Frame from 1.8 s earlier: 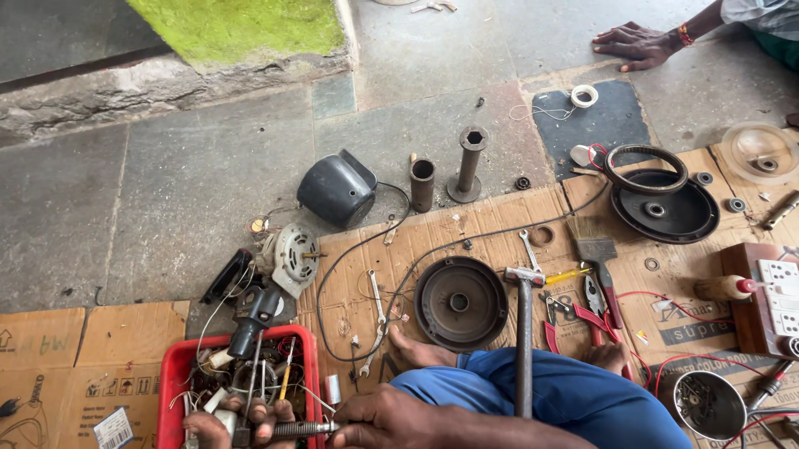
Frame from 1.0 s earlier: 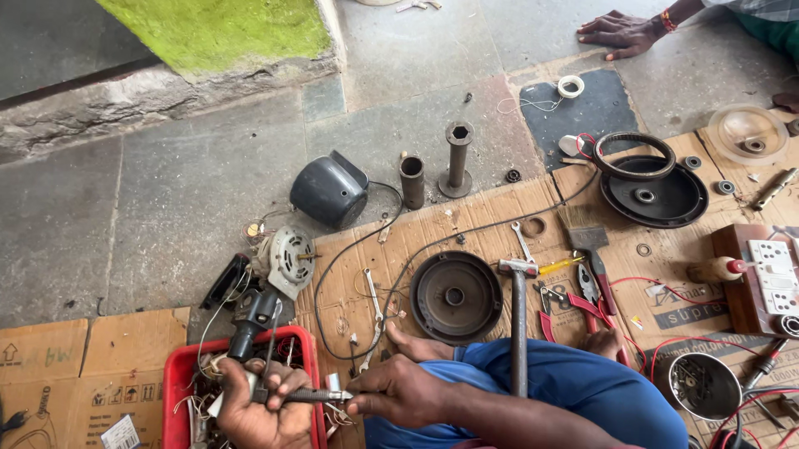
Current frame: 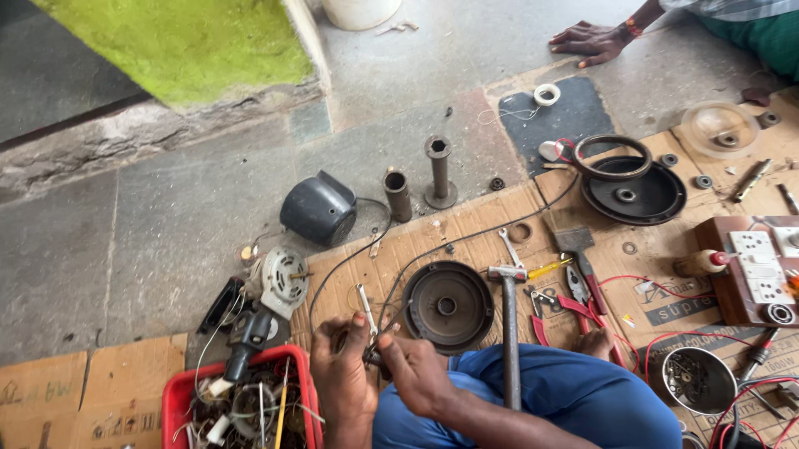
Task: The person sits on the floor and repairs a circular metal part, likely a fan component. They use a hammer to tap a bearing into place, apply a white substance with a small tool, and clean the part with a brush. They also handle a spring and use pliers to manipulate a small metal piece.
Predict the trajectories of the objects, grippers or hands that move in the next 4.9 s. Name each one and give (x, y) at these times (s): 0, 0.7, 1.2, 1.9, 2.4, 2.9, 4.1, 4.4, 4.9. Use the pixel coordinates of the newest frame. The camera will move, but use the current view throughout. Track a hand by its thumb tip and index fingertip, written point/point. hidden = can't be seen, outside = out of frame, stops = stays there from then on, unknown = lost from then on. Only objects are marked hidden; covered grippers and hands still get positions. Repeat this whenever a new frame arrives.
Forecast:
threaded metal bearing puller: (371, 354) (381, 351) (411, 301) (426, 314) (421, 322) (391, 321) (437, 331) (419, 316) (411, 334)
left hand: (360, 318)/(347, 319) (371, 325)/(363, 285) (401, 308)/(402, 307) (386, 303)/(393, 310) (381, 307)/(390, 314) (403, 311)/(397, 309) (429, 311)/(418, 297) (399, 302)/(389, 300) (388, 319)/(384, 327)
right hand: (383, 337)/(390, 363) (387, 362)/(385, 370) (411, 317)/(423, 308) (420, 347)/(405, 329) (415, 351)/(406, 327) (402, 359)/(410, 337) (480, 365)/(465, 341) (562, 289)/(562, 288) (535, 277)/(531, 266)

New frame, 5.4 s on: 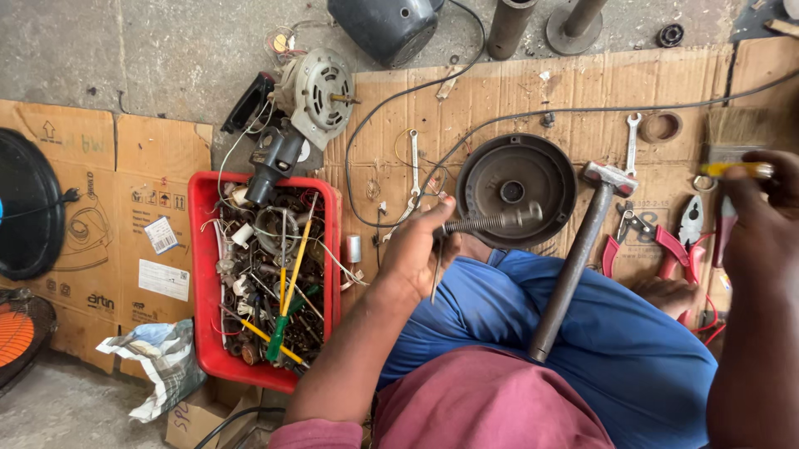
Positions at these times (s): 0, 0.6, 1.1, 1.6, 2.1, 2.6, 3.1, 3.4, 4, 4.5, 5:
threaded metal bearing puller: (477, 223) (495, 219) (494, 236) (490, 233) (484, 231) (491, 269) (487, 262) (523, 247) (529, 307) (475, 259) (456, 248)
yellow tester screwdriver: (730, 170) (548, 263) (511, 334) (518, 317) (506, 268) (509, 298) (513, 283) (544, 308) hidden hidden hidden
left hand: (445, 200)/(444, 210) (465, 217)/(440, 213) (480, 221)/(474, 230) (468, 206)/(467, 220) (434, 196)/(450, 219) (471, 234)/(468, 247) (468, 230)/(466, 242) (478, 219)/(488, 212) (539, 383)/(525, 356) (489, 269)/(471, 273) (460, 251)/(452, 250)
right hand: (722, 184)/(734, 172) (557, 292)/(564, 274) (511, 333)/(513, 310) (501, 340)/(511, 303) (497, 298)/(515, 256) (499, 307)/(493, 297) (500, 295)/(498, 277) (544, 273)/(535, 255) (538, 319)/(547, 310) (473, 274)/(494, 275) (449, 263)/(468, 262)

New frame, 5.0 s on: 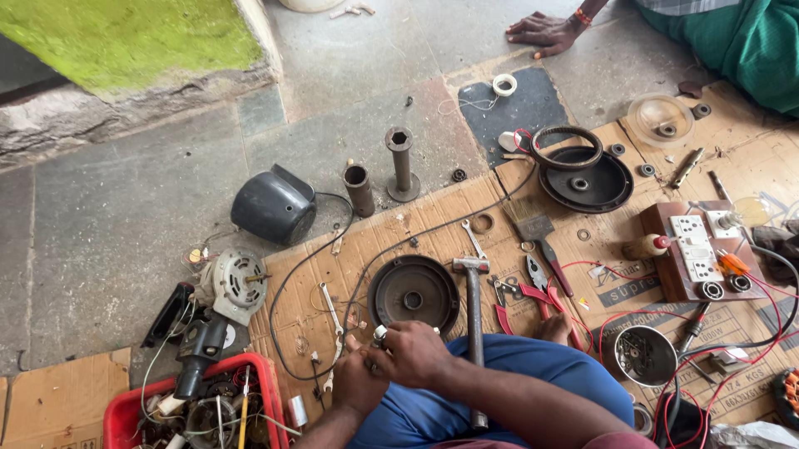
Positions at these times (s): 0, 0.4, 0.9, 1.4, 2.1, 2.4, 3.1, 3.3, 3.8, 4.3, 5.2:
threaded metal bearing puller: (376, 349) (385, 343) (374, 321) (445, 370) (408, 330) (374, 296) (418, 294) (397, 291) (448, 355) (414, 339) (459, 356)
yellow tester screwdriver: hidden hidden (404, 357) (433, 344) (432, 300) (428, 302) (445, 289) (446, 300) (456, 311) (426, 313) (443, 299)
left hand: (383, 355)/(377, 359) (384, 351)/(375, 355) (396, 352)/(379, 345) (432, 412)/(424, 387) (437, 366)/(422, 334) (409, 330)/(397, 324) (452, 340)/(435, 314) (436, 322)/(418, 318) (459, 383)/(446, 346) (441, 369)/(417, 334) (458, 395)/(436, 373)
right hand: (368, 356)/(385, 352) (378, 337)/(397, 351) (396, 394)/(383, 363) (398, 353)/(381, 330) (434, 277)/(423, 279) (441, 320)/(429, 297) (462, 272)/(451, 282) (465, 323)/(455, 299) (435, 281)/(418, 264) (428, 323)/(425, 312) (425, 288)/(415, 272)

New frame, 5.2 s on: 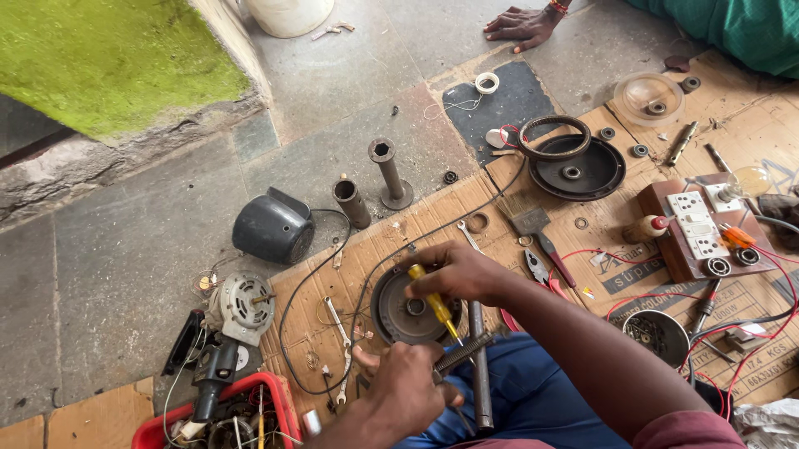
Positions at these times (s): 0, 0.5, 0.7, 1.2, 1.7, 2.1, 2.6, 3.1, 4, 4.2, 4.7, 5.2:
threaded metal bearing puller: (456, 358) (398, 302) (458, 359) (404, 287) (429, 288) (401, 273) (470, 351) (407, 331) (426, 344) (421, 323) (431, 318) (412, 328)
yellow tester screwdriver: (436, 303) (431, 317) (436, 309) (460, 307) (459, 281) (456, 252) (468, 305) (510, 239) (453, 290) (449, 285) (461, 322) (471, 353)
small steel ball bearing: hidden hidden hidden hidden hidden hidden hidden hidden hidden hidden (415, 325) (397, 321)
left hand: (457, 397)/(435, 377) (427, 341)/(399, 328) (463, 390)/(437, 355) (430, 324)/(402, 321) (458, 333)/(438, 330) (432, 278)/(430, 294) (475, 385)/(450, 361) (434, 365)/(436, 368) (462, 366)/(451, 378) (447, 342)/(444, 346) (389, 294)/(441, 309) (423, 326)/(405, 298)
right hand: (416, 294)/(407, 279) (436, 348)/(428, 320) (410, 299)/(400, 275) (458, 341)/(437, 300) (437, 264)/(425, 262) (470, 262)/(466, 241) (430, 288)/(424, 284) (515, 239)/(510, 233) (426, 294)/(418, 302) (426, 273)/(418, 282) (441, 281)/(439, 294) (454, 311)/(450, 317)

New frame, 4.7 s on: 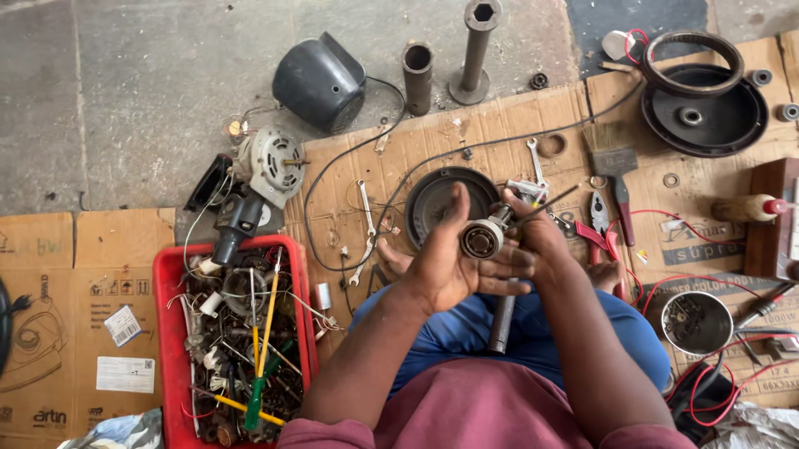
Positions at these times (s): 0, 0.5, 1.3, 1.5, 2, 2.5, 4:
threaded metal bearing puller: (489, 232) (461, 233) (440, 243) (441, 243) (437, 252) (421, 240) (406, 230)
yellow tester screwdriver: (514, 240) (503, 266) (614, 183) stops
red-handled combination pliers: (602, 227) (602, 227) (602, 227) (602, 227) (605, 229) (636, 250) (576, 221)
small steel ball bearing: (478, 241) (454, 226) (440, 233) (444, 234) (442, 250) (424, 227) (385, 201)
left hand: (459, 198)/(512, 230) (482, 241)/(470, 203) (472, 253)/(454, 235) (473, 252)/(453, 230) (467, 262)/(452, 236) (448, 254)/(439, 236) (429, 210)/(404, 187)
right hand: (508, 193)/(500, 206) (506, 225)/(498, 230) (621, 239)/(623, 236) (602, 234)/(605, 226) (596, 260)/(619, 257) (643, 259)/(635, 252) (485, 282)/(474, 253)

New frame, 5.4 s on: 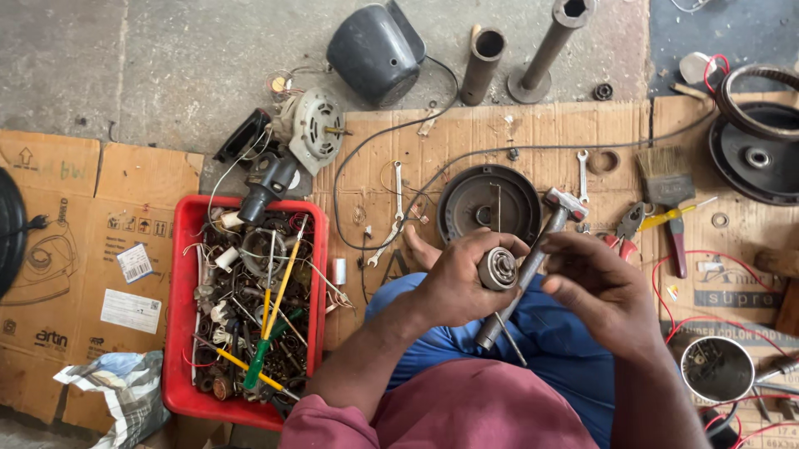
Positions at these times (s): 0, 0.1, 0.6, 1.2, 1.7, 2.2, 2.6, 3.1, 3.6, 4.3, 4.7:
threaded metal bearing puller: (494, 271) (502, 273) (503, 261) (498, 268) (502, 266) (503, 260) (395, 233) (250, 346) (254, 335) hidden hidden
small steel ball bearing: (503, 268) (516, 271) hidden hidden hidden (527, 260) (580, 244) (616, 236) (622, 224) (551, 243) (517, 255)
left hand: (523, 294)/(522, 252) (514, 296)/(513, 248) (485, 290)/(478, 268) (478, 276)/(477, 274) (480, 273)/(474, 266) (490, 281)/(487, 256) (415, 253)/(405, 231) (272, 342)/(245, 343) (280, 341)/(259, 335) (546, 242)/(549, 229) (514, 250)/(506, 232)
right hand: (541, 287)/(542, 242) (528, 298)/(529, 242) (507, 291)/(495, 262) (505, 281)/(492, 255) (505, 282)/(504, 252) (535, 272)/(532, 245) (607, 256)/(587, 222) (637, 248)/(621, 232) (638, 246)/(623, 221) (567, 257)/(557, 235) (520, 284)/(518, 238)

